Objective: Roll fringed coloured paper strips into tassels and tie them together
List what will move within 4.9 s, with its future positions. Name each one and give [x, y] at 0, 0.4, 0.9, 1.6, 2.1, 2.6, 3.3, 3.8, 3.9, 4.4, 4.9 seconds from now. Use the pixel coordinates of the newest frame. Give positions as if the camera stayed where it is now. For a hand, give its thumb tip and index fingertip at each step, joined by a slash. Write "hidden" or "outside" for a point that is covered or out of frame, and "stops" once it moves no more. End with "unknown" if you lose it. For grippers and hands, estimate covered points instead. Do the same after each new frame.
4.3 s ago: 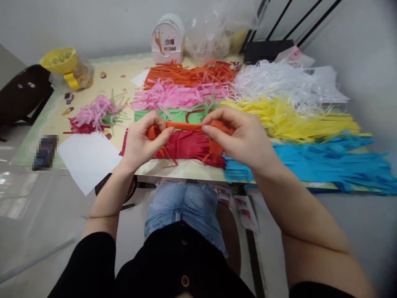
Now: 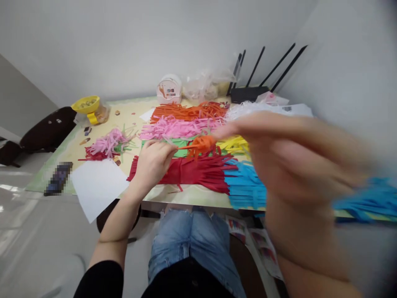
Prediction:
orange fringed paper tassel: [188, 147] [186, 153] [182, 158] [164, 142] [164, 141] [164, 141] [164, 142] [163, 141] [163, 141] [164, 147] [169, 167]
left hand: [175, 148]/[177, 150] [176, 149]/[185, 146] [178, 145]/[180, 144] [157, 126]/[160, 135] [158, 126]/[161, 135] [159, 126]/[162, 136] [159, 126]/[161, 136] [158, 124]/[161, 134] [158, 124]/[161, 133] [165, 127]/[165, 129] [178, 146]/[179, 148]

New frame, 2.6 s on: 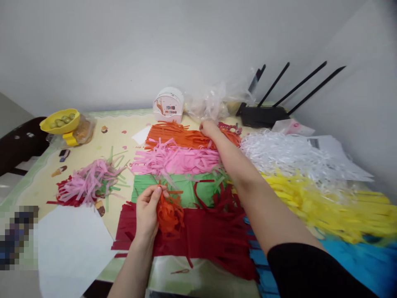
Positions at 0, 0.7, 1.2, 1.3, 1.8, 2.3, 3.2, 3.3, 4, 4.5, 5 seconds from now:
orange fringed paper tassel: [169, 210] [169, 210] [169, 209] [168, 208] [171, 213] [180, 254] [172, 247] [176, 251] [180, 253] [180, 256] [182, 261]
left hand: [162, 186]/[164, 192] [161, 185]/[163, 192] [159, 185]/[162, 189] [159, 185]/[162, 187] [172, 198]/[169, 190] [198, 254]/[199, 254] [183, 240]/[177, 224] [190, 248]/[183, 231] [194, 257]/[198, 254] [197, 268]/[192, 267] [201, 279]/[193, 273]
right hand: [196, 133]/[199, 129] [194, 133]/[196, 129] [192, 132]/[195, 128] [192, 130]/[194, 127] [189, 180]/[188, 172] [208, 289]/[202, 251] [195, 201]/[193, 199] [190, 222]/[188, 210] [197, 271]/[196, 249] [197, 271]/[196, 257] [201, 292]/[199, 271]

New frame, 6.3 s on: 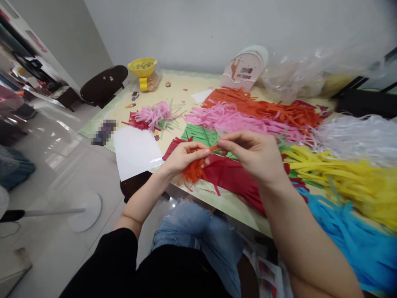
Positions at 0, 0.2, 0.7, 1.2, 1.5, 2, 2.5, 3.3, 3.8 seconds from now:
orange fringed paper tassel: [195, 166] [182, 158] [138, 108] [148, 104] stops
orange fringed paper sheet: hidden hidden hidden [261, 99] [255, 97] [252, 95] [254, 104] [263, 95] [260, 91]
left hand: [215, 152]/[208, 157] [196, 138]/[192, 139] [169, 98]/[171, 96] [242, 104]/[240, 106] [238, 96]/[236, 99] [233, 97]/[228, 99] [112, 130]/[107, 133] [255, 103]/[255, 108] [268, 108]/[262, 107]
right hand: [215, 144]/[215, 147] [214, 143]/[211, 134] [265, 104]/[265, 107] [277, 107]/[286, 103] [266, 105]/[266, 106] [258, 107]/[259, 109] [257, 113]/[263, 116] unknown

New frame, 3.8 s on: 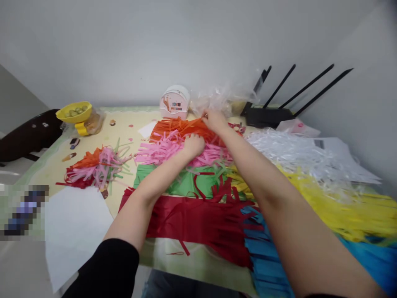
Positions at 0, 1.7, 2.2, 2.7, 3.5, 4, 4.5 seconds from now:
orange fringed paper sheet: [194, 126] [226, 194] [206, 207] [196, 213] [201, 243] [199, 257] [207, 242]
left hand: [204, 140]/[200, 138] [204, 180]/[217, 177] [167, 199]/[172, 198] [157, 211]/[172, 193] [164, 233]/[177, 220] [161, 285]/[183, 246] [186, 243]/[168, 244]
right hand: [204, 120]/[200, 119] [239, 182]/[221, 175] [238, 209]/[232, 204] [232, 216]/[221, 188] [272, 285]/[234, 231] [216, 282]/[223, 247] unknown

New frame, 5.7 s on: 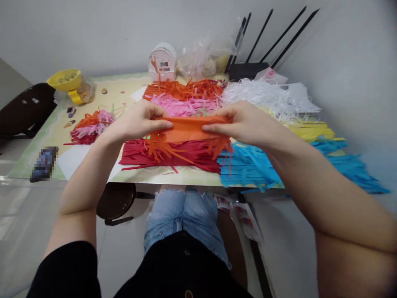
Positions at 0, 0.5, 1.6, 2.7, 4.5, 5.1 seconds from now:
orange fringed paper sheet: [187, 129] [193, 127] [191, 137] [187, 137] [164, 167] [190, 154]
left hand: [171, 129]/[163, 132] [168, 129]/[174, 123] [182, 139]/[177, 145] [182, 137]/[174, 138] [109, 153]/[103, 146] [58, 170]/[32, 177]
right hand: [197, 131]/[210, 135] [211, 127]/[209, 122] [205, 140]/[201, 134] [201, 138]/[195, 131] [171, 174]/[179, 182] [197, 169]/[199, 172]

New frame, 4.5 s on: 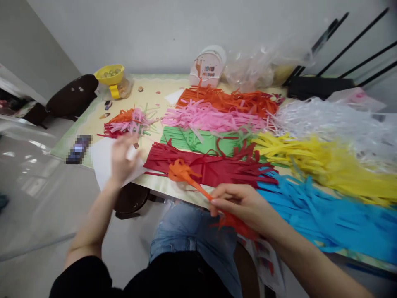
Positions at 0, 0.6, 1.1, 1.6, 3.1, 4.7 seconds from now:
orange fringed paper sheet: [200, 189] [233, 180] [232, 180] [221, 170] [137, 155] [187, 189]
black smartphone: [79, 149] [80, 148] [69, 155] [74, 157] stops
left hand: [138, 153]/[134, 145] [88, 155]/[67, 157] [54, 153]/[72, 160] unknown
right hand: [209, 201]/[214, 211] [242, 203]/[240, 204] [235, 194]/[238, 201] [221, 181]/[223, 189] [157, 114]/[155, 115] [204, 167]/[205, 162]

